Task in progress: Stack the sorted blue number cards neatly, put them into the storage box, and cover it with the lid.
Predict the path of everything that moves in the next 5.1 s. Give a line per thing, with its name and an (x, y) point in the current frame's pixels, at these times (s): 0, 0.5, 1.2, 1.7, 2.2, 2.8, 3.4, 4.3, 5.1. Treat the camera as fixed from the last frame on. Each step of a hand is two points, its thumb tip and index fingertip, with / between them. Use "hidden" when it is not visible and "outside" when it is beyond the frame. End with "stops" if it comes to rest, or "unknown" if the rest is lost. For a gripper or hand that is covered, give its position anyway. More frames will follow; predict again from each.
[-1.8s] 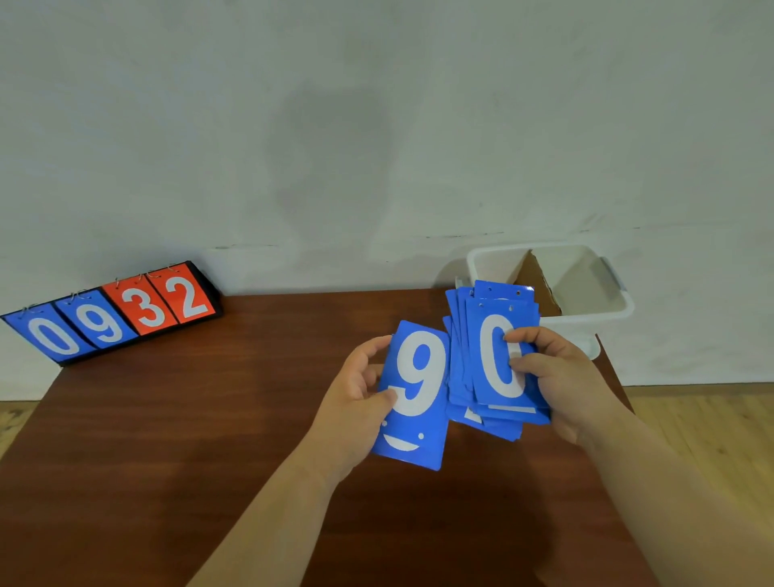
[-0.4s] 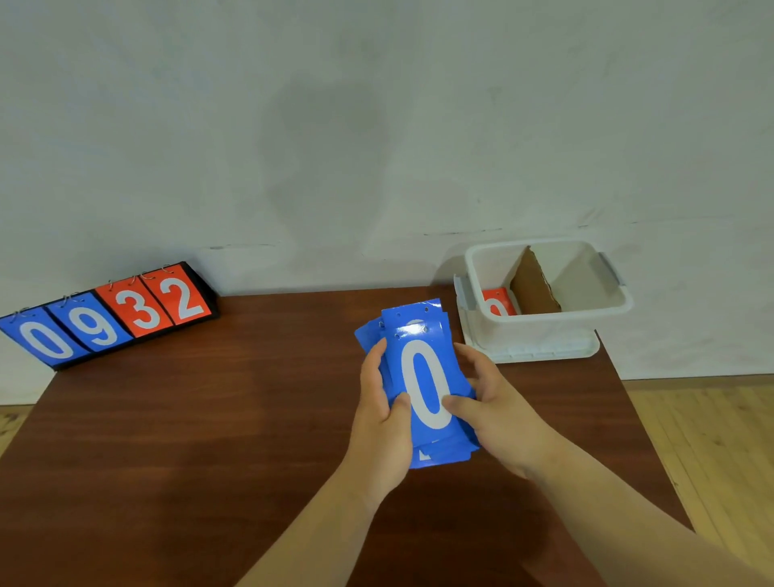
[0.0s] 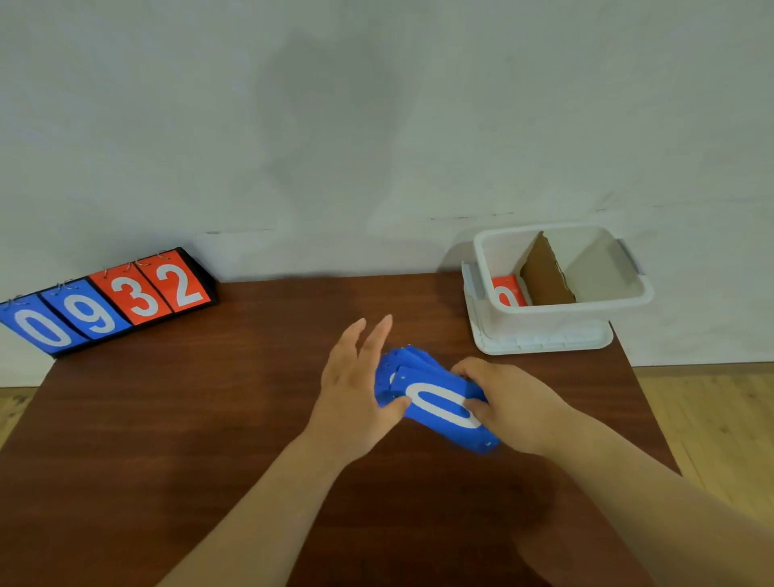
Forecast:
stack of blue number cards: (438, 402) (430, 397) (423, 409) (424, 397) (422, 401) (424, 396) (424, 390) (538, 344) (556, 292)
white plastic storage box: (558, 284) (558, 284) (558, 284) (558, 284) (558, 284) (558, 284) (558, 284) (558, 284) (540, 285)
left hand: (409, 398)/(387, 316) (394, 379)/(406, 370) (397, 391)/(399, 378) (395, 386)/(394, 357) (395, 392)/(400, 369) (392, 383)/(398, 366) (401, 375)/(404, 364) (522, 313)/(547, 270) (494, 293)/(486, 266)
right hand: (464, 399)/(452, 371) (443, 373)/(429, 356) (440, 390)/(431, 372) (441, 384)/(437, 353) (439, 390)/(430, 367) (443, 378)/(438, 360) (436, 373)/(434, 364) (587, 329)/(578, 319) (591, 286)/(579, 281)

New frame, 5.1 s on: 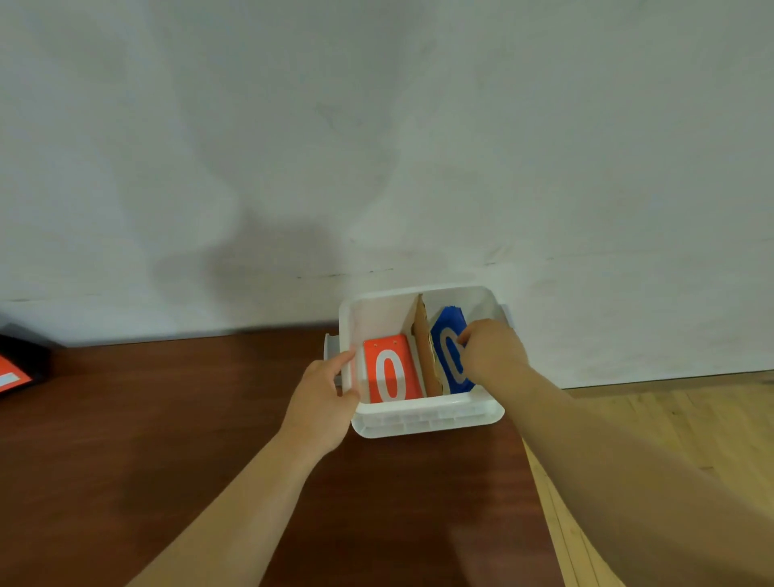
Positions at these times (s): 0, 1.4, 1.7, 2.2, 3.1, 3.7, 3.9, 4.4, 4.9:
stack of blue number cards: (452, 351) (450, 533) (450, 533) (450, 533) (450, 533) (450, 533) (450, 533) hidden hidden
white plastic storage box: (421, 357) (415, 543) stops
white box lid with gray handle: (429, 421) (429, 421) (429, 421) (421, 378) (392, 349) (356, 443) (357, 481) (403, 573) (418, 561)
left hand: (354, 381)/(349, 343) (321, 541)/(300, 480) (343, 491)/(307, 433) (381, 386)/(357, 365) (337, 386)/(283, 334) (289, 481)/(174, 398) (252, 479)/(139, 408) (330, 502)/(257, 431) (352, 501)/(302, 448)
right hand: (475, 359)/(466, 351) (509, 500)/(505, 460) (498, 474)/(506, 437) (461, 383)/(488, 361) (467, 379)/(507, 323) (457, 458)/(516, 368) (487, 466)/(555, 370) (482, 464)/(509, 401) (467, 468)/(494, 419)

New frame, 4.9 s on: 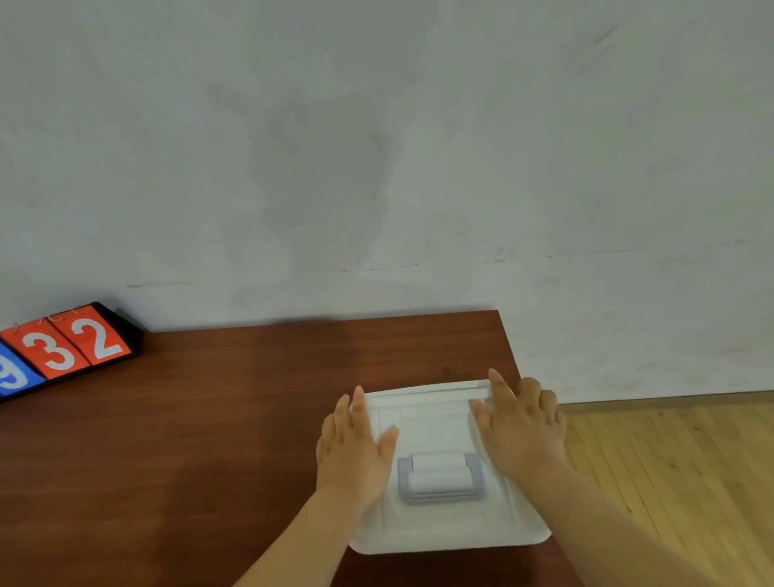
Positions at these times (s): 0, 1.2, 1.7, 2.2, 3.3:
white box lid with gray handle: (441, 468) (444, 451) (440, 450) (447, 458) (439, 448)
left hand: (390, 420)/(351, 383) (464, 478)/(446, 406) (465, 474)/(447, 407) (374, 438)/(346, 393) (362, 439)/(346, 404)
right hand: (479, 397)/(500, 366) (485, 406)/(522, 376) (512, 430)/(525, 393) (433, 416)/(447, 366) (399, 437)/(415, 383)

